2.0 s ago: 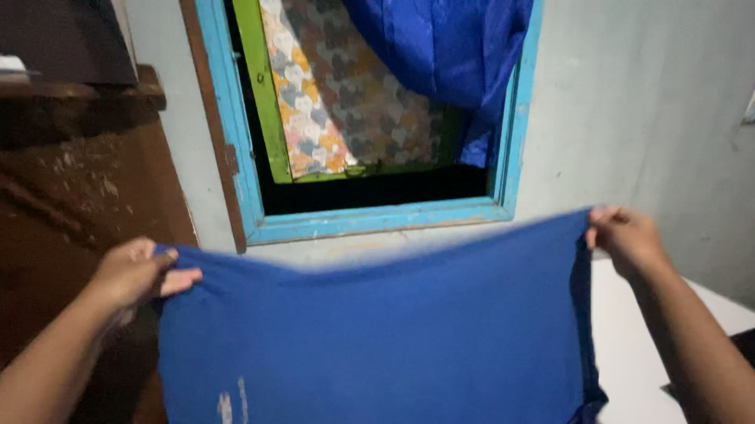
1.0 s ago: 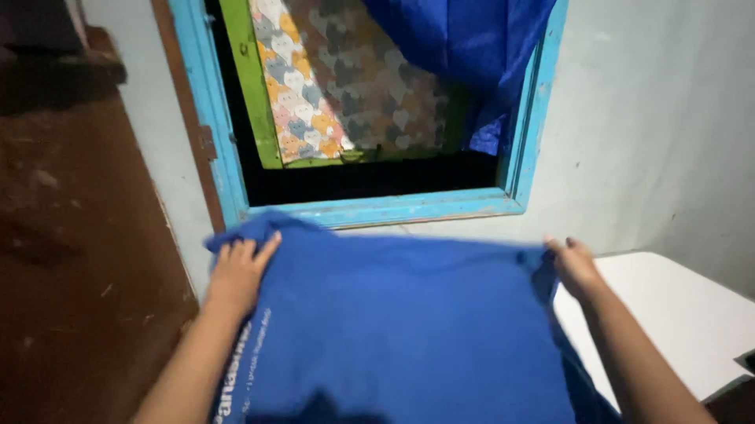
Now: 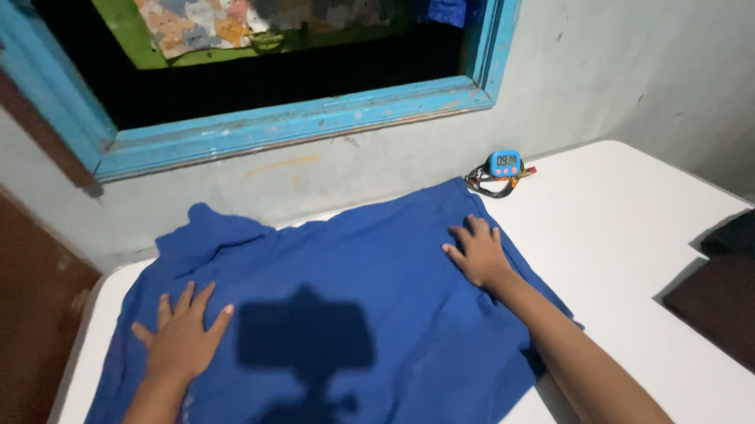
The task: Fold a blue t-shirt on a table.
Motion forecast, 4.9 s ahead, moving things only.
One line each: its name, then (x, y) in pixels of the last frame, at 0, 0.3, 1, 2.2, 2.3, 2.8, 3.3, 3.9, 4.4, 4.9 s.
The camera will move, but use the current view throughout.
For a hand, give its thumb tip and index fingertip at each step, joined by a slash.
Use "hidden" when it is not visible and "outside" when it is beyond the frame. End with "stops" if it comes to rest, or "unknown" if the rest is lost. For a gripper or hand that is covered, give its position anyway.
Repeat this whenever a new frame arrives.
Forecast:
blue t-shirt: (342, 324) (330, 331) (319, 346) (295, 356) (307, 371) (342, 380) (339, 357) (357, 345) (354, 350) (350, 365)
left hand: (231, 310)/(208, 285) (244, 301)/(224, 277) outside outside outside outside (231, 350)/(209, 320) (220, 354)/(202, 324) (223, 353)/(206, 323) (395, 399)/(394, 364)
right hand: (446, 248)/(453, 228) (464, 244)/(463, 228) (534, 307)/(542, 289) (543, 319)/(534, 271) (590, 315)/(584, 265) (622, 392)/(632, 365) (399, 322)/(402, 289) (492, 265)/(486, 259) (532, 282)/(546, 283) (376, 354)/(370, 341)

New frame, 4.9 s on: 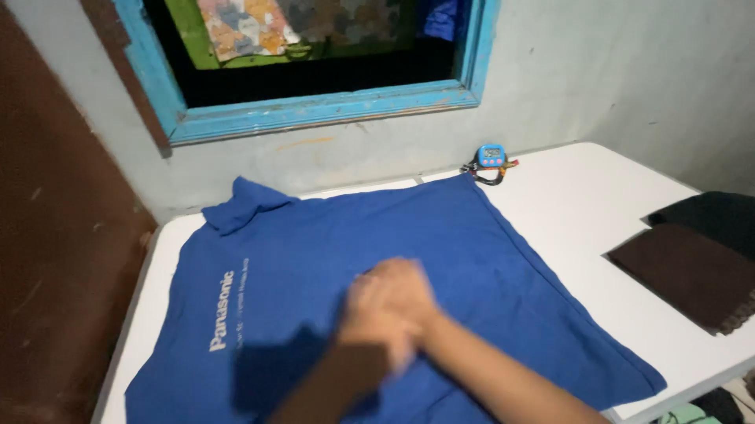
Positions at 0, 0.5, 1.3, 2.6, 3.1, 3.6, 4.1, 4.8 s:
blue t-shirt: (360, 300) (364, 309) (360, 305) (365, 310) (373, 309) (364, 310) (367, 302) (360, 313)
left hand: (397, 334)/(398, 305) outside/(507, 423) (288, 334)/(269, 302) (251, 310)/(223, 270) (242, 325)/(221, 299) (242, 323)/(225, 298) (240, 325)/(220, 301) outside/(239, 393)
right hand: (382, 292)/(378, 281) (324, 368)/(318, 358) (367, 307)/(369, 270) (402, 271)/(414, 239) (450, 253)/(462, 235) (450, 253)/(463, 235) (444, 243)/(454, 226) (429, 382)/(408, 335)

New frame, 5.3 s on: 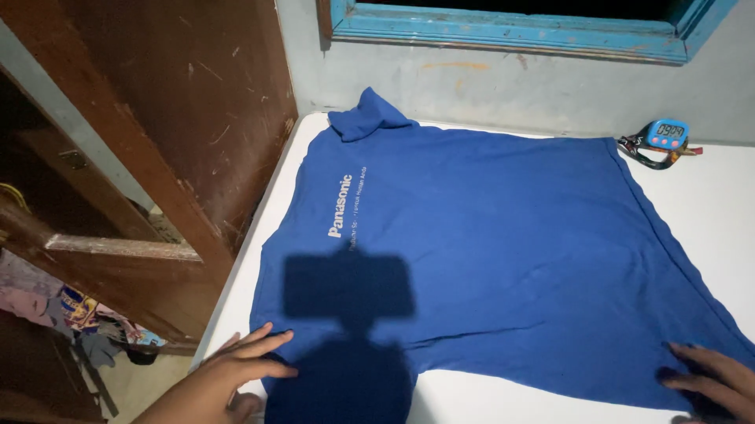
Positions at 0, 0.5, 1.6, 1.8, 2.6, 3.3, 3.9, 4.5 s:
blue t-shirt: (478, 247) (473, 228) (460, 209) (458, 203) (454, 199) (466, 201) (461, 203) (450, 204)
left hand: (256, 397)/(291, 377) (289, 226)/(300, 217) (287, 188)/(307, 183) (291, 206)/(304, 193) (369, 218)/(360, 195) (433, 274)/(446, 238) (436, 282)/(439, 237) (446, 308)/(419, 245)

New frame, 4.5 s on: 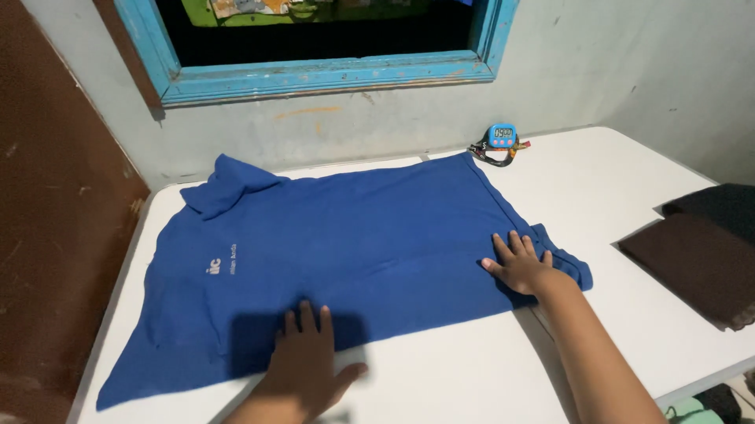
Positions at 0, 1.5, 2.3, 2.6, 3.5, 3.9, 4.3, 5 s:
blue t-shirt: (342, 253) (352, 270) (348, 273) (352, 273) (343, 271) (342, 266) (335, 260) (348, 265)
left hand: (364, 366)/(320, 308) (349, 337)/(360, 306) (348, 337)/(359, 307) (349, 338)/(359, 308) (349, 336)/(358, 306) (348, 334)/(357, 305) (347, 333)/(355, 300) (359, 345)/(364, 304)
right hand: (482, 258)/(494, 235) (455, 270)/(459, 239) (414, 303)/(403, 265) (461, 266)/(467, 236) (419, 295)/(409, 261) (467, 264)/(477, 234) (541, 245)/(552, 239) (542, 235)/(547, 231)

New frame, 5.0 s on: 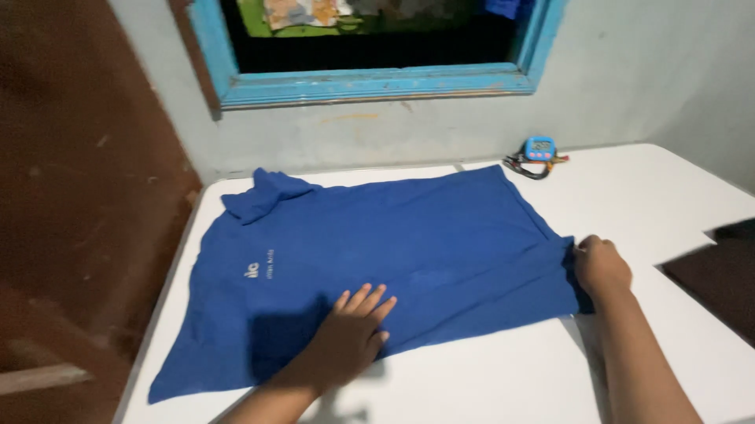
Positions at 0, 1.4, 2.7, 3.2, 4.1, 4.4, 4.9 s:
blue t-shirt: (377, 261) (409, 264) (403, 260) (399, 264) stops
left hand: (384, 337)/(391, 299) (298, 259)/(311, 253) (285, 300)/(280, 271) (259, 288)/(260, 276) (264, 298)/(265, 274) (261, 316)/(276, 278) (259, 292)/(260, 286)
right hand: (577, 249)/(582, 246) (519, 262)/(523, 234) (514, 257)/(519, 232) (351, 310)/(340, 283) (344, 324)/(330, 291) (344, 326)/(331, 303) (366, 316)/(352, 317)

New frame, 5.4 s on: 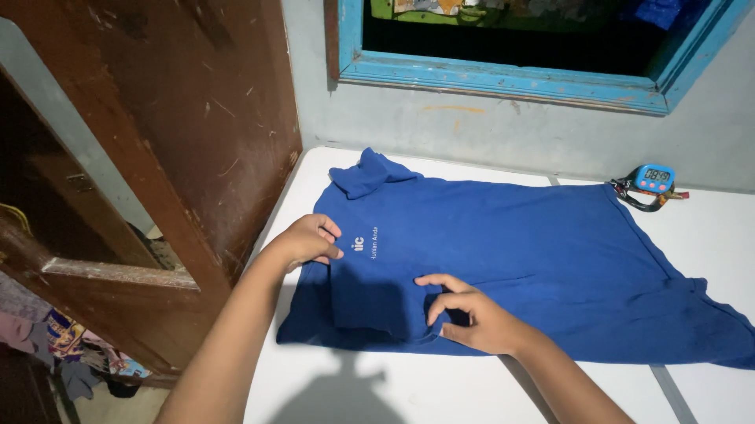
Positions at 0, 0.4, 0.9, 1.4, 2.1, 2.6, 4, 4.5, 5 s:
left hand: (340, 255)/(339, 237) (346, 248)/(345, 229) (435, 307)/(441, 273) (433, 306)/(444, 268) (430, 309)/(431, 270) (435, 319)/(435, 291) (451, 342)/(441, 313) (452, 339)/(458, 303) (451, 342)/(459, 299)
right hand: (442, 334)/(433, 328) (452, 312)/(425, 298) (428, 330)/(423, 309) (428, 324)/(434, 272) (439, 303)/(450, 261) (426, 323)/(418, 277) (436, 309)/(433, 268) (460, 289)/(469, 254) (457, 293)/(468, 258)

